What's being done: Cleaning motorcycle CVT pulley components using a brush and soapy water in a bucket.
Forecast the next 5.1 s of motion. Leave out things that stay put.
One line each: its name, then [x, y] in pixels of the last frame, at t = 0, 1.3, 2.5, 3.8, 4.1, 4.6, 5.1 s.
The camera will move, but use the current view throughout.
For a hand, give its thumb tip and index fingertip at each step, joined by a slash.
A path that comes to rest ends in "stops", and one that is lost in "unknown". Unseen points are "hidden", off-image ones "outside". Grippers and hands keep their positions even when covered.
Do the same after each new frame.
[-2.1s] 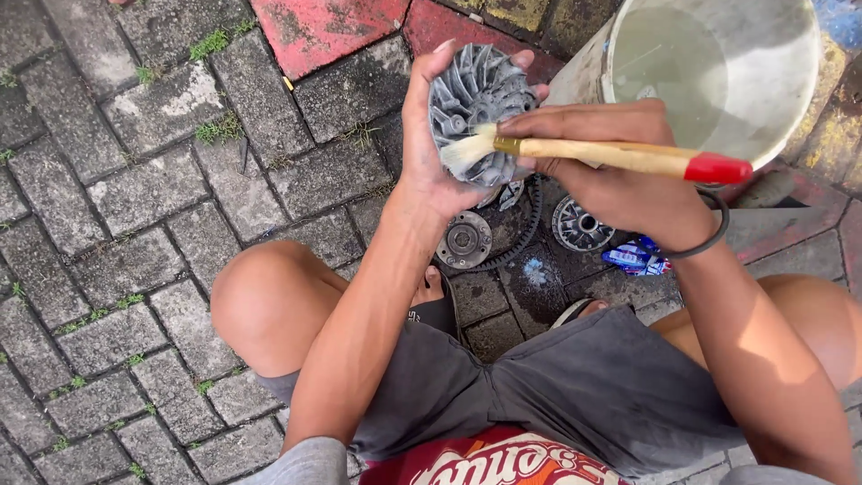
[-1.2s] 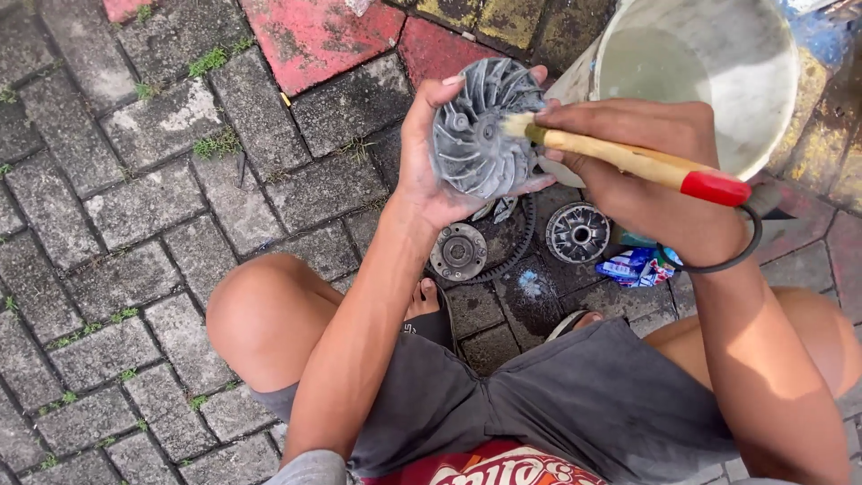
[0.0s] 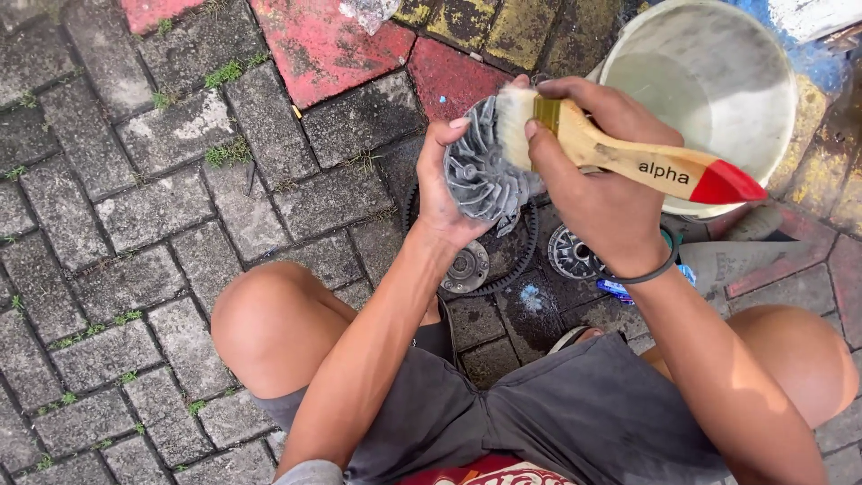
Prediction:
finned metal pulley disc: [488, 159] [455, 142] [466, 96] [457, 40] [468, 36] [453, 47] [443, 53]
wooden paintbrush with red tip: [620, 155] [608, 129] [664, 63] [511, 47] [479, 106] [506, 117] [512, 114]
left hand: [464, 124]/[519, 93] [419, 84]/[490, 82] [438, 79]/[460, 64] outside [420, 16]/[474, 14] [393, 16]/[482, 6] [381, 22]/outside
right hand: [537, 117]/[544, 93] [525, 142]/[513, 134] [594, 60]/[602, 43] [472, 21]/outside [437, 82]/[437, 74] [457, 98]/[455, 89] [468, 91]/[460, 85]

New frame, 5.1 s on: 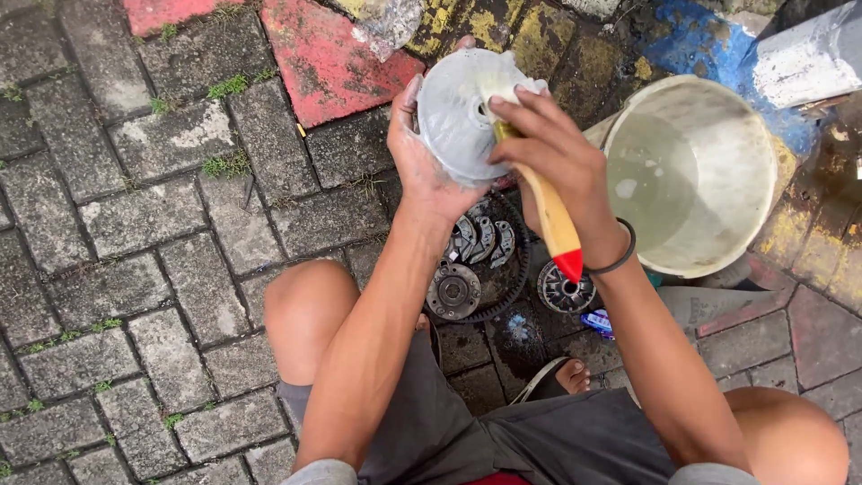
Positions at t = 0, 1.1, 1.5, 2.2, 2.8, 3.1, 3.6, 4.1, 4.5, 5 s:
finned metal pulley disc: [471, 113] [489, 109] [490, 123] [516, 124] [535, 143] [535, 142] [540, 140] [532, 140] [528, 147] [531, 157]
wooden paintbrush with red tip: [536, 186] [512, 216] [530, 203] [619, 248] [650, 238] [626, 245] [601, 248] [633, 240] [610, 234] [606, 245]
left hand: [416, 80]/[489, 62] [443, 89]/[497, 89] [442, 74]/[523, 78] [519, 111]/[509, 84] [491, 100]/[563, 106] [506, 98]/[571, 111] [501, 100]/[544, 105] [510, 88]/[583, 111] [503, 90]/[570, 117] [535, 112]/[581, 112]
right hand: [497, 160]/[490, 153] [473, 196]/[459, 197] [497, 187]/[483, 178] [575, 213]/[546, 199] [586, 200]/[570, 191] [595, 215]/[561, 196] [565, 208]/[547, 191] [594, 193]/[556, 185] [580, 190]/[550, 180] [580, 205]/[549, 195]

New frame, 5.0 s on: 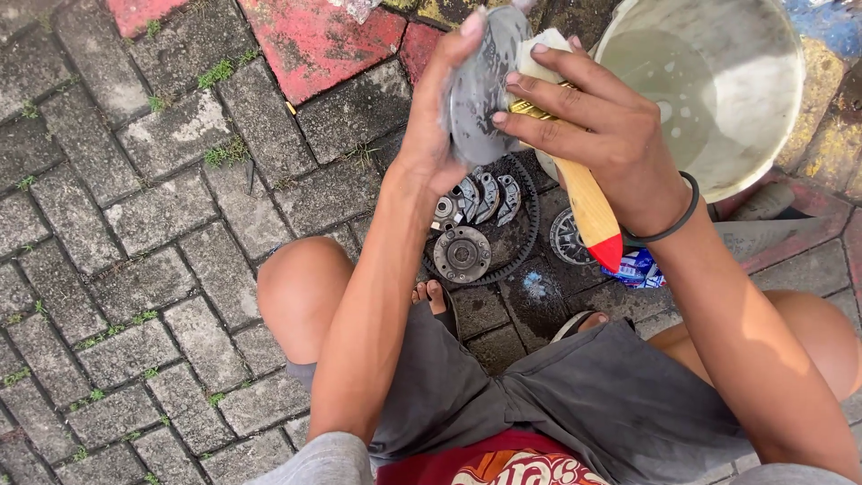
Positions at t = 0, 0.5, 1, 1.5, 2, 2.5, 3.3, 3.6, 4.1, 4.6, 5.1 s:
finned metal pulley disc: [483, 85] [484, 79] [504, 64] [513, 56] [485, 98] [484, 99] [483, 102] [488, 105] [483, 97] [485, 106] [479, 104]
wooden paintbrush with red tip: [570, 164] [676, 61] [723, 46] [717, 61] [639, 109] [589, 140] [592, 152] [593, 160] [578, 183] [590, 203] [633, 184]
left hand: [473, 29]/[533, 24] [449, 49]/[497, 28] [493, 54]/[469, 21] [488, 46]/[478, 7] [442, 49]/[507, 52] [454, 37]/[521, 36] [441, 32]/[530, 25] [449, 40]/[522, 50] [451, 35]/[520, 18] [462, 56]/[528, 50] [467, 70]/[503, 86]
right hand: [535, 124]/[501, 120] [568, 67]/[585, 12] [608, 30]/outside [609, 35]/outside [541, 79]/[559, 90] [530, 134]/[521, 119] [514, 150]/[509, 133] [515, 159]/[506, 142] [512, 176]/[489, 156] [511, 196]/[488, 187] [534, 168]/[517, 149]

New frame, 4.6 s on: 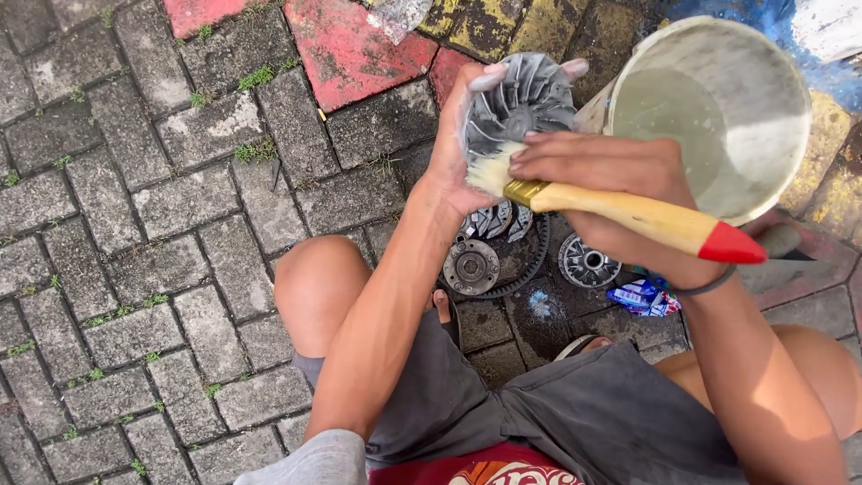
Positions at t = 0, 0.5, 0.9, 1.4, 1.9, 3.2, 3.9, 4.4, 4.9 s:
finned metal pulley disc: [519, 117] [513, 114] [513, 119] [516, 119] [516, 124] [528, 136] hidden hidden [369, 83]
wooden paintbrush with red tip: [613, 206] [655, 191] [624, 164] [603, 189] [634, 203] [678, 188] [665, 183] [512, 174] [509, 155]
left hand: [502, 70]/[564, 69] [507, 82]/[537, 100] [489, 43]/[575, 70] [500, 57]/[561, 70] [501, 72]/[544, 75] [514, 79]/[576, 110] unknown
right hand: [540, 194]/[518, 186] [563, 170]/[549, 153] [552, 157]/[545, 138] [539, 165]/[526, 161] [549, 183]/[531, 175] [601, 162]/[603, 151] [612, 199]/[599, 178] [526, 148]/[495, 156] [509, 152]/[493, 159]

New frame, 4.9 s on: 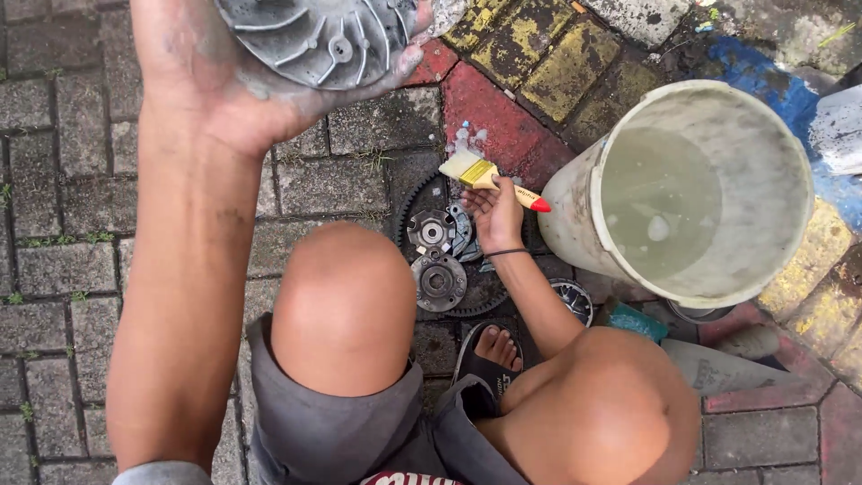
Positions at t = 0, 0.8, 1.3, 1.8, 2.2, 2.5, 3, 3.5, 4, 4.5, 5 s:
finned metal pulley disc: [321, 27] [389, 97] [427, 40] outside [534, 69] [562, 61] [577, 58] [588, 50] [595, 64] [563, 61] [565, 87]
wooden paintbrush with red tip: [494, 182] [490, 128] [479, 137] [518, 130] stops
left hand: outside [365, 64]/[383, 73] outside/[422, 15] outside [489, 35]/[541, 41] [516, 37]/[576, 29] [557, 3]/[607, 12] outside/[620, 23] [582, 16]/[626, 40] [556, 15]/[579, 32] [540, 41]/[601, 41]
right hand: [496, 179]/[479, 182] [492, 118]/[475, 129] [521, 168]/[509, 163] [652, 115]/[642, 123] [634, 151]/[624, 174] [644, 156]/[631, 169] outside [693, 168]/[683, 178] [722, 60]/[689, 54] [620, 37]/[594, 50] [645, 178]/[631, 197]

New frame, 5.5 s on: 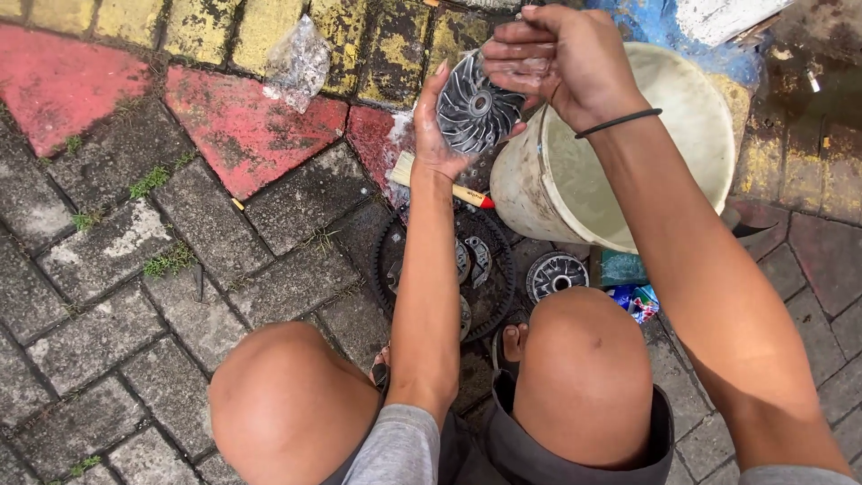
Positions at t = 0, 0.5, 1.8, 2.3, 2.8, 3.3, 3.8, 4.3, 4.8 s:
finned metal pulley disc: [480, 104] [455, 94] [468, 100] [477, 114] [466, 98] [475, 103] [451, 115] [475, 110] [623, 109]
left hand: [447, 67]/[486, 59] [450, 64]/[465, 57] [424, 61]/[441, 69] [461, 63]/[444, 77] [434, 70]/[433, 74] [468, 76]/[498, 94] [423, 78]/[468, 64] [457, 61]/[505, 66] [578, 55]/[580, 34]
right hand: [525, 14]/[500, 39] [575, 139]/[576, 162] [575, 131]/[572, 153] [491, 35]/[472, 70] [596, 144]/[593, 167] [533, 12]/[498, 36] [614, 117]/[608, 141] [534, 23]/[513, 44] [614, 119]/[653, 100]

